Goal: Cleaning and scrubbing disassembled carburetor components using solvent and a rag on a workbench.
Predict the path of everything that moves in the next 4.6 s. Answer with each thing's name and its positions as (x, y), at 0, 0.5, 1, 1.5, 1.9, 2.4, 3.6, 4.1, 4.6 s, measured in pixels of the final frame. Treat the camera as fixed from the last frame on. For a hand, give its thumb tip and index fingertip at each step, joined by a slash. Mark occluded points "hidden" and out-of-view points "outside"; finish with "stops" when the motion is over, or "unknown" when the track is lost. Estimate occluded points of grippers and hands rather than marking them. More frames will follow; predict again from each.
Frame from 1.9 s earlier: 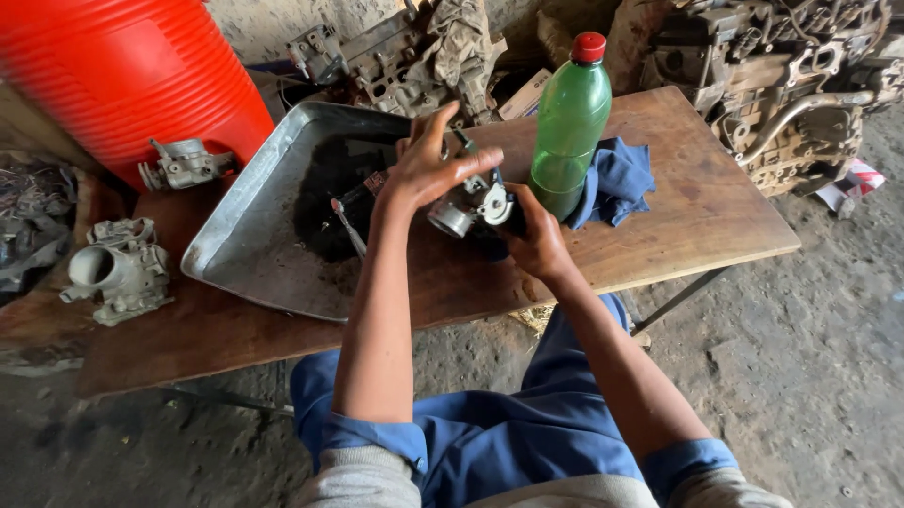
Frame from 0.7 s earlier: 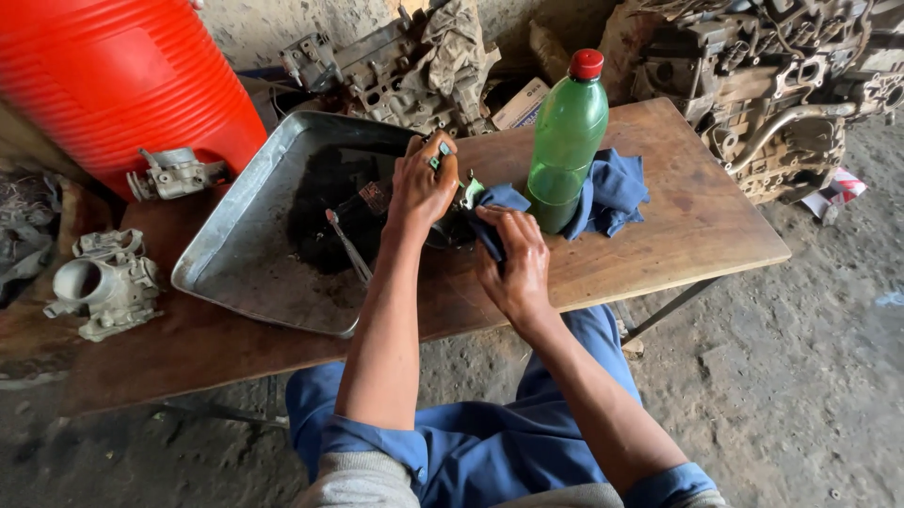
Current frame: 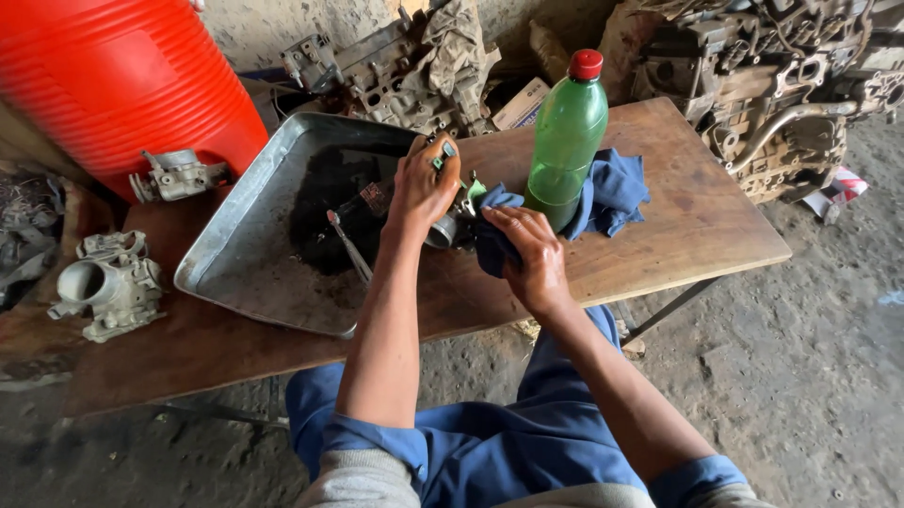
dark blue wiping rag: (494, 230) (478, 205) (492, 218) (469, 226) (500, 232) (473, 215) (472, 218) (480, 209) (476, 211)
left hand: (453, 160)/(454, 162) (454, 162)/(456, 161) (457, 166)/(457, 163) (437, 168)/(439, 171) (440, 162)/(442, 167) (417, 161)/(417, 164) stops
right hand: (511, 248)/(484, 209) (467, 222)/(465, 183) (472, 230)/(492, 212) (467, 248)/(471, 207) (521, 236)/(522, 208) (457, 243)/(454, 221) (478, 229)/(459, 212) (474, 230)/(465, 210) (480, 239)/(465, 205)

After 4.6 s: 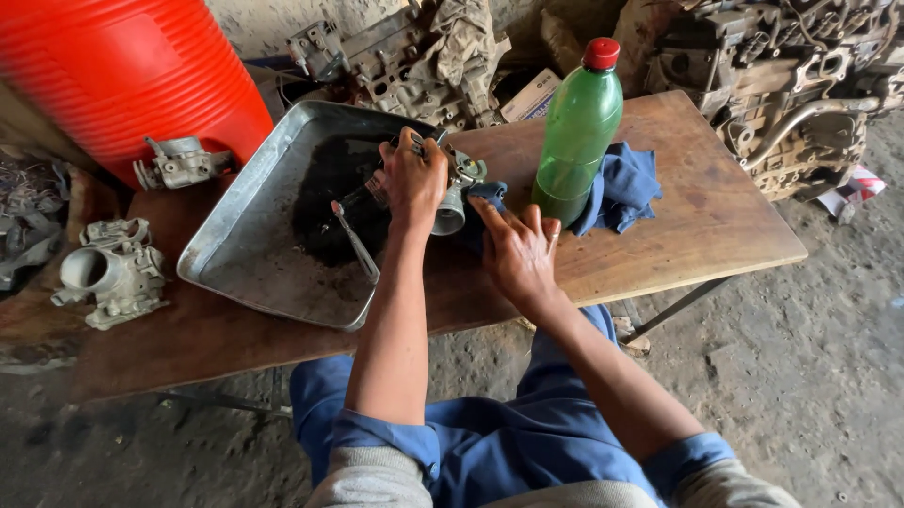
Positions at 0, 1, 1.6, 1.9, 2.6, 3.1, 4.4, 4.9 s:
dark blue wiping rag: (483, 206) (483, 222) (474, 243) (512, 203) (500, 213) (515, 188) (473, 267) (500, 211)
left hand: (425, 146)/(424, 151) (421, 150)/(422, 154) (423, 144)/(423, 148) (421, 144)/(422, 148) (450, 155)/(424, 165) (442, 146)/(413, 168) (452, 156)/(424, 157) (448, 159)/(420, 160)
right hand: (487, 234)/(472, 200) (466, 213)/(476, 172) (466, 256)/(464, 248) (529, 190)/(537, 166) (498, 189)/(509, 192) (484, 233)/(502, 185) (477, 239)/(459, 220) (472, 232)/(458, 224)

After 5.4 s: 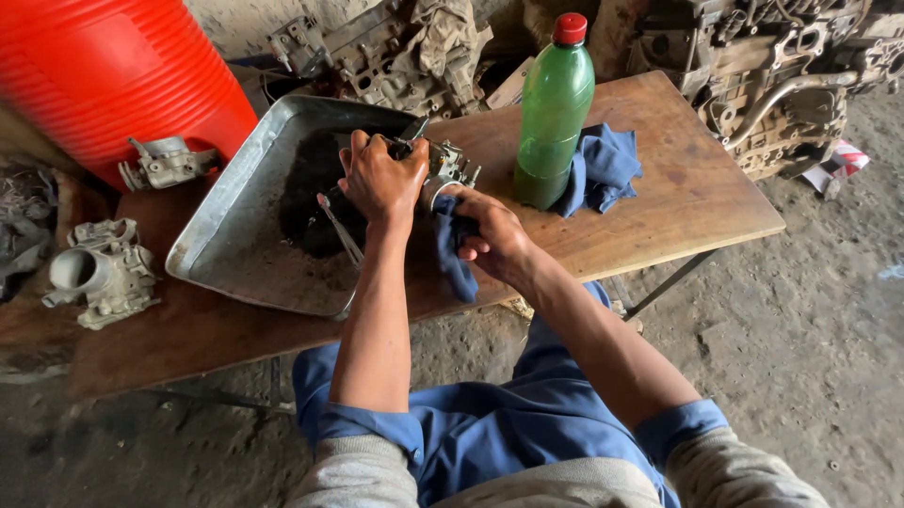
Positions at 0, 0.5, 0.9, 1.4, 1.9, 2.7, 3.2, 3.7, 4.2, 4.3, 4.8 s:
metal carburetor throttle body: (436, 171) (433, 167) (440, 171) (438, 164) (427, 187) (421, 187) (426, 190) (421, 187) (429, 188) stops
dark blue wiping rag: (453, 246) (456, 206) (439, 233) (444, 207) (469, 199) (466, 166) (444, 174) (446, 180) (442, 164) (442, 164) (445, 175)
left hand: (415, 150)/(392, 159) (419, 146)/(395, 154) (424, 147)/(398, 150) (434, 138)/(400, 152) (443, 146)/(418, 135) (404, 161)/(394, 132) (416, 160)/(419, 142) (404, 159)/(410, 145) (419, 162)/(419, 150) (406, 150)/(410, 155) (401, 146)/(407, 155)
right hand: (453, 209)/(438, 187) (466, 232)/(455, 207) (448, 241)/(442, 220) (443, 192)/(449, 210) (468, 174)/(477, 194) (457, 183)/(488, 141) (428, 191)/(442, 174) (434, 219)/(436, 194) (444, 175)/(449, 173) (444, 179)/(445, 172) (451, 208)/(438, 188)

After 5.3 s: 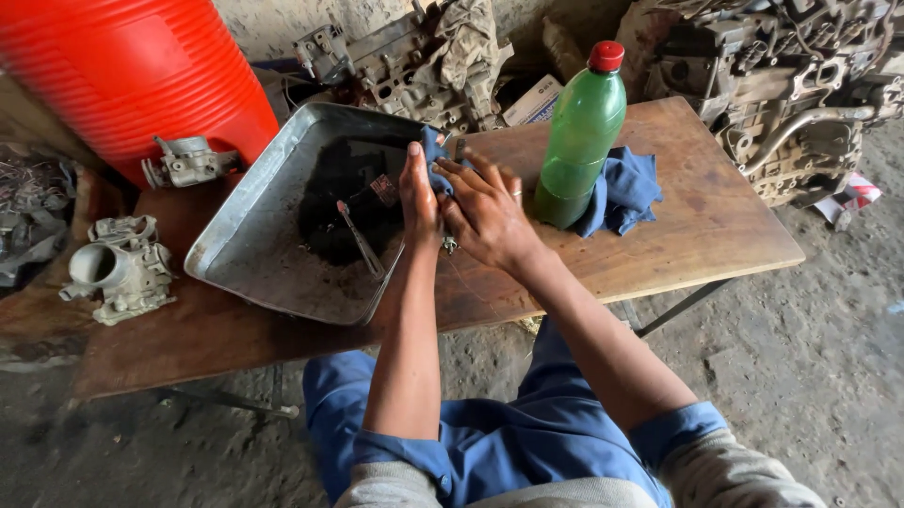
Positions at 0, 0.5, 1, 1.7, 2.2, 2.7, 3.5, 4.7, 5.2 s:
metal carburetor throttle body: (442, 200) (449, 201) (447, 200) (452, 203) stops
dark blue wiping rag: (439, 164) (446, 171) (477, 205) (453, 154) (481, 177) (459, 152) (459, 163) (503, 231) (508, 226)
left hand: (416, 148)/(449, 140) (426, 150)/(440, 146) (411, 157)/(429, 152) (426, 157)/(442, 150) (429, 150)/(445, 142) (435, 150)/(454, 135) (434, 157)/(449, 150) (470, 140)/(433, 160) (484, 161)/(432, 169)
right hand: (442, 200)/(431, 173) (450, 207)/(436, 188) (507, 205)/(495, 192) (469, 181)/(451, 165) (497, 180)/(506, 175) (460, 160)/(439, 148) (466, 190)/(452, 194) (473, 207)/(489, 185) (485, 204)/(493, 197)

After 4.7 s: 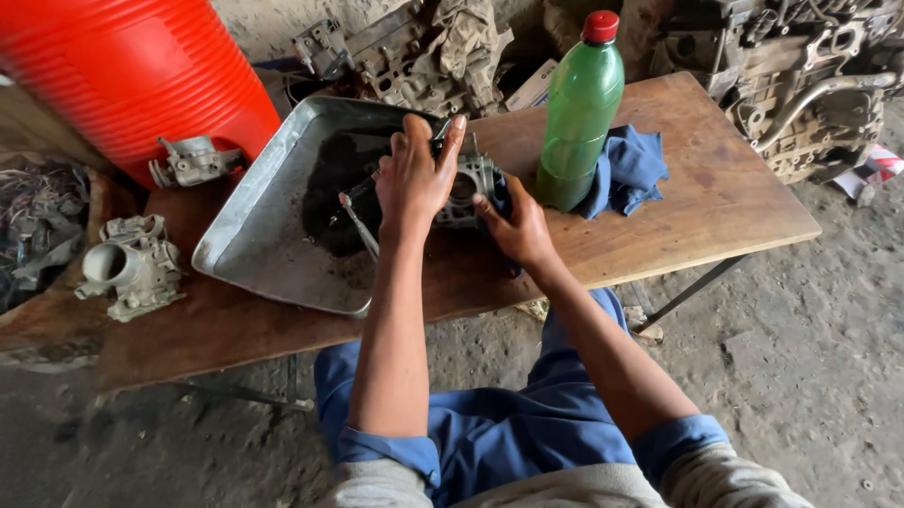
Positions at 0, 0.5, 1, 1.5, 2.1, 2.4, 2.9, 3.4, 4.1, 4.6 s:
dark blue wiping rag: (503, 214) (509, 210) (480, 187) (482, 213) (468, 216) (461, 209) (475, 212) (472, 218) (463, 219) (462, 223)
left hand: (462, 122)/(429, 146) (478, 143)/(427, 154) (490, 147)/(467, 151) (486, 143)/(466, 150) (478, 144)/(464, 153) (482, 133)/(470, 156) (480, 127)/(469, 152) stops
right hand: (472, 192)/(487, 170) (485, 189)/(493, 182) (479, 214)/(467, 199) (475, 204)/(482, 191) (478, 189)/(502, 196) (465, 190)/(481, 182) (476, 219)/(467, 190) (468, 184)/(481, 173) (468, 199)/(474, 185) (451, 193)/(457, 184)

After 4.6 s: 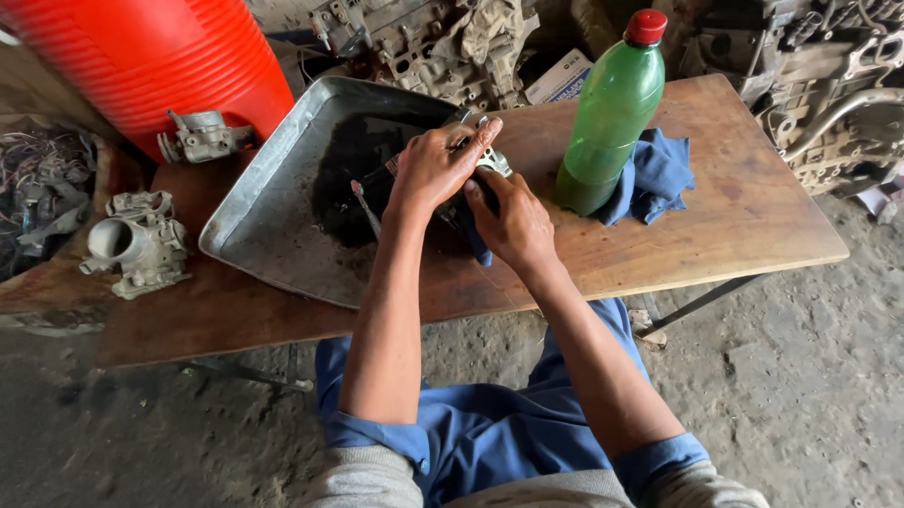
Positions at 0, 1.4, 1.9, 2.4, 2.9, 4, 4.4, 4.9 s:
dark blue wiping rag: (477, 219) (511, 181) (479, 244) (523, 245) (532, 224) (509, 221) (529, 219) (523, 227)
left hand: (500, 124)/(484, 143) (486, 119)/(475, 146) (490, 123)/(478, 147) (486, 121)/(475, 143) (481, 127)/(465, 137) (482, 124)/(456, 156) (475, 132)/(456, 153) (476, 131)/(456, 145)
right hand: (469, 187)/(475, 178) (524, 180)/(507, 158) (482, 209)/(473, 195) (526, 198)/(534, 213) (519, 195)/(544, 173) (483, 269)/(469, 218) (542, 238)/(542, 204) (522, 216)/(529, 189)

